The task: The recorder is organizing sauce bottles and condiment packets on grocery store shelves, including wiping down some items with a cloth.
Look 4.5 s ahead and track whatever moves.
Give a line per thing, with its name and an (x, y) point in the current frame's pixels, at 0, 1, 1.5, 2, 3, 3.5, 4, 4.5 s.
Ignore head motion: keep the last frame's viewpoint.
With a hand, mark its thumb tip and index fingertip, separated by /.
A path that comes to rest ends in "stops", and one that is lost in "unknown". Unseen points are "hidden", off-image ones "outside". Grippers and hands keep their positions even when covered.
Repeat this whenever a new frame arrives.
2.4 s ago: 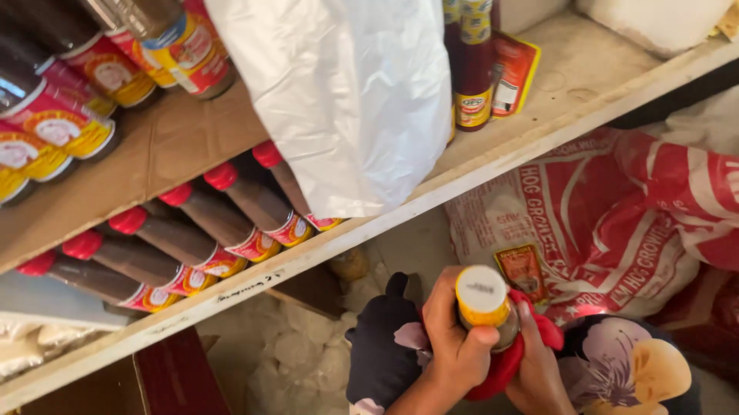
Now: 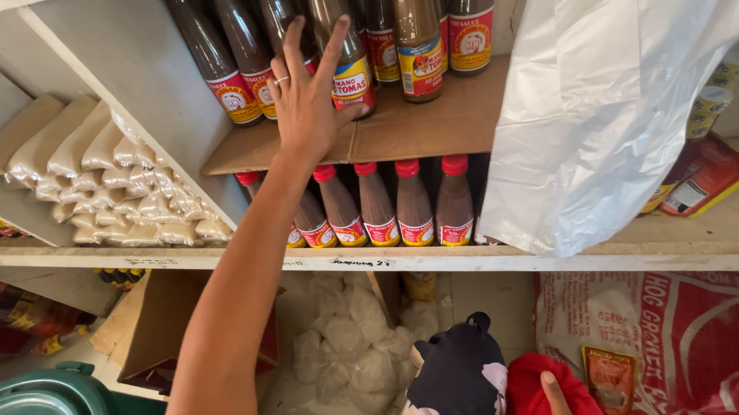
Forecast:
Mang Tomas sauce bottle with yellow cap: (420, 44) (420, 44) (420, 44) (413, 40) (383, 41) (381, 20) (440, 60) (440, 60)
red cloth: hidden hidden (549, 389) (544, 387) (539, 390) (529, 406) (652, 364) (715, 370)
orange Lorins Patis pouch: (702, 179) (702, 179) (702, 179) (702, 179) (702, 179) (702, 179) (702, 179) (686, 165)
left hand: (360, 109)/(330, 16) (356, 114)/(347, 32) (371, 119)/(379, 34) (409, 68)/(438, 58) (381, 85)/(412, 75) (385, 101)/(418, 86) (615, 322)/(704, 326) (712, 225)/outside

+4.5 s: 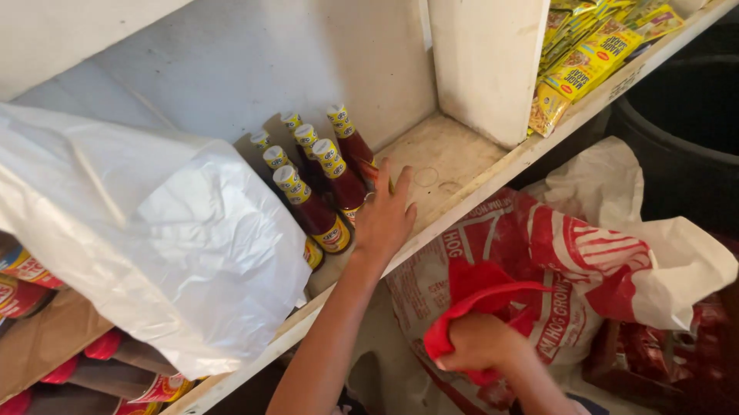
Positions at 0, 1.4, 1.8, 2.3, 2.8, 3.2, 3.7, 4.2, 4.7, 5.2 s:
red cloth: (485, 309) (438, 319) (448, 332) (447, 328) (459, 327) (447, 281) (421, 165) (424, 143) (507, 178) (449, 145)
orange Lorins Patis pouch: (372, 173) (411, 289) (412, 299) (410, 313) (421, 306) (399, 279) (411, 297) (432, 339) (409, 330) (401, 312)
UFC ketchup bottle with yellow neck seal: (352, 142) (352, 142) (352, 142) (352, 134) (355, 117) stops
left hand: (413, 209)/(408, 170) (440, 331)/(428, 289) (425, 344)/(426, 315) (432, 333)/(432, 319) (432, 339)/(431, 324) (423, 285)/(393, 256) (427, 309)/(405, 288) (417, 377)/(413, 361) (422, 344)/(416, 332) (407, 334)/(409, 323)
right hand: (437, 360)/(447, 340) (442, 323)/(433, 298) (387, 185)/(384, 140) (370, 174)/(364, 138) (392, 161)/(392, 132) (455, 262)/(439, 232) (410, 213)/(402, 195) (423, 175)/(415, 150) (513, 161)/(506, 158) (439, 179)/(429, 163)

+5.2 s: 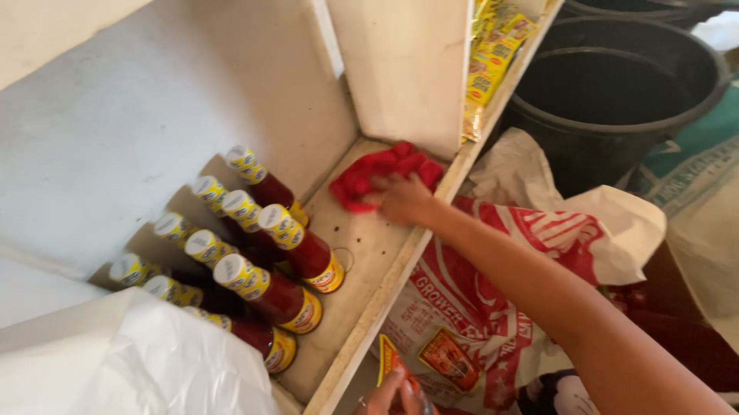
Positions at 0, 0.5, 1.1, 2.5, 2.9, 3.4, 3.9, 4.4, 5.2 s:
red cloth: (383, 175) (457, 226) (457, 281) (452, 305) stops
orange Lorins Patis pouch: (395, 371) (412, 347) (422, 324) (416, 299) (396, 288) (421, 303) (414, 297) (401, 279) (310, 180)
left hand: (409, 395)/(407, 380) (406, 342)/(399, 331) (403, 323)/(395, 303) (432, 313)/(405, 290) (436, 318)/(426, 297) (445, 331)/(432, 303) (448, 333)/(434, 304) (430, 310)/(413, 290) (425, 314)/(391, 280)
right hand: (385, 213)/(369, 198) (459, 217)/(453, 219) (447, 288)/(431, 267) (426, 335)/(436, 257) (438, 315)/(431, 275) (443, 328)/(430, 293) (439, 322)/(424, 296) (423, 317)/(417, 268) (325, 195)/(330, 173)

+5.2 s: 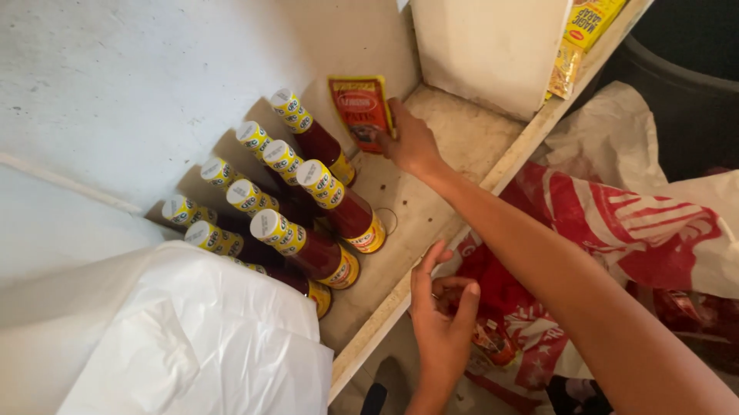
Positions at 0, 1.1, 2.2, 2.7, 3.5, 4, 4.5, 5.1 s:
red cloth: (491, 282) (491, 282) (491, 282) (491, 282) (491, 282) (484, 248) (548, 240) (501, 258)
orange Lorins Patis pouch: (363, 113) (357, 139) stops
orange Lorins Patis pouch: hidden hidden outside outside (524, 323) (448, 312) (475, 285) (488, 294)
left hand: (475, 288)/(440, 244) (479, 281)/(473, 256) (548, 326)/(546, 295) (519, 307)/(517, 281) (530, 334)/(536, 316) (450, 323)/(450, 299) (461, 274)/(472, 260) (460, 277)/(484, 255)
right hand: (373, 134)/(381, 108) (495, 181)/(490, 167) outside unknown

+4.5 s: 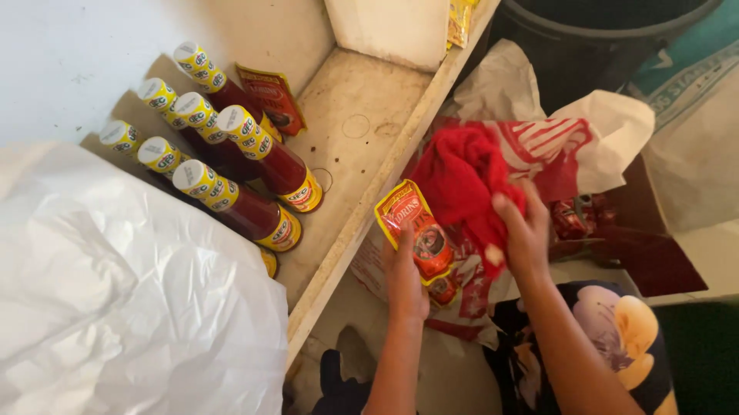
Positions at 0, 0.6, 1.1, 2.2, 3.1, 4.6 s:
red cloth: (468, 184) (437, 207) (477, 207) (451, 255) (447, 261) (473, 231)
orange Lorins Patis pouch: (416, 233) (426, 236) (435, 239) (400, 226) (397, 246) (442, 269)
left hand: (401, 224)/(410, 214) (401, 228)/(420, 209) (427, 231)/(429, 216) (426, 232)/(398, 221) (398, 269)/(377, 220) (434, 282)/(426, 235)
right hand: (492, 205)/(492, 198) (431, 281)/(435, 236) (497, 191)/(460, 189) (432, 254)/(427, 241) (463, 281)/(435, 248) (456, 237)/(445, 219)

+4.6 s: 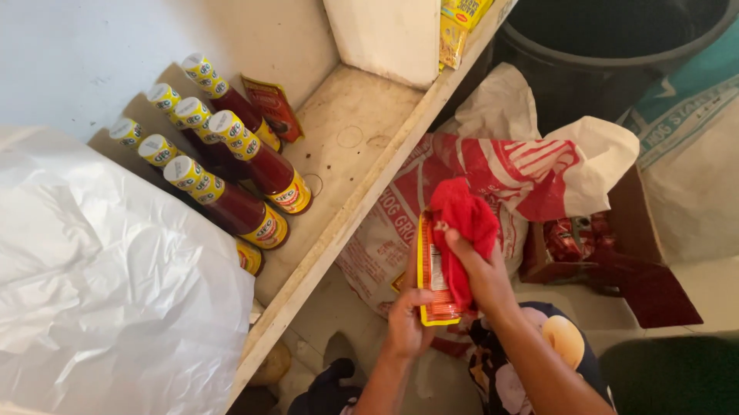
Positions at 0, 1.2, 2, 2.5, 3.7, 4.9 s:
red cloth: (465, 236) (436, 275) (445, 256) (451, 296) (457, 247) (414, 238)
orange Lorins Patis pouch: (434, 271) (359, 250) (414, 258) (414, 240) (423, 274) (430, 249)
left hand: (426, 282)/(421, 238) (377, 260)/(333, 235) (421, 268)/(403, 216) (399, 252)/(365, 218) (409, 288)/(425, 258) (430, 260)/(418, 237)
right hand: (449, 240)/(440, 224) (447, 327)/(426, 280) (445, 259)/(437, 245) (458, 254)/(428, 246) (447, 231)/(442, 220) (455, 266)/(441, 249)

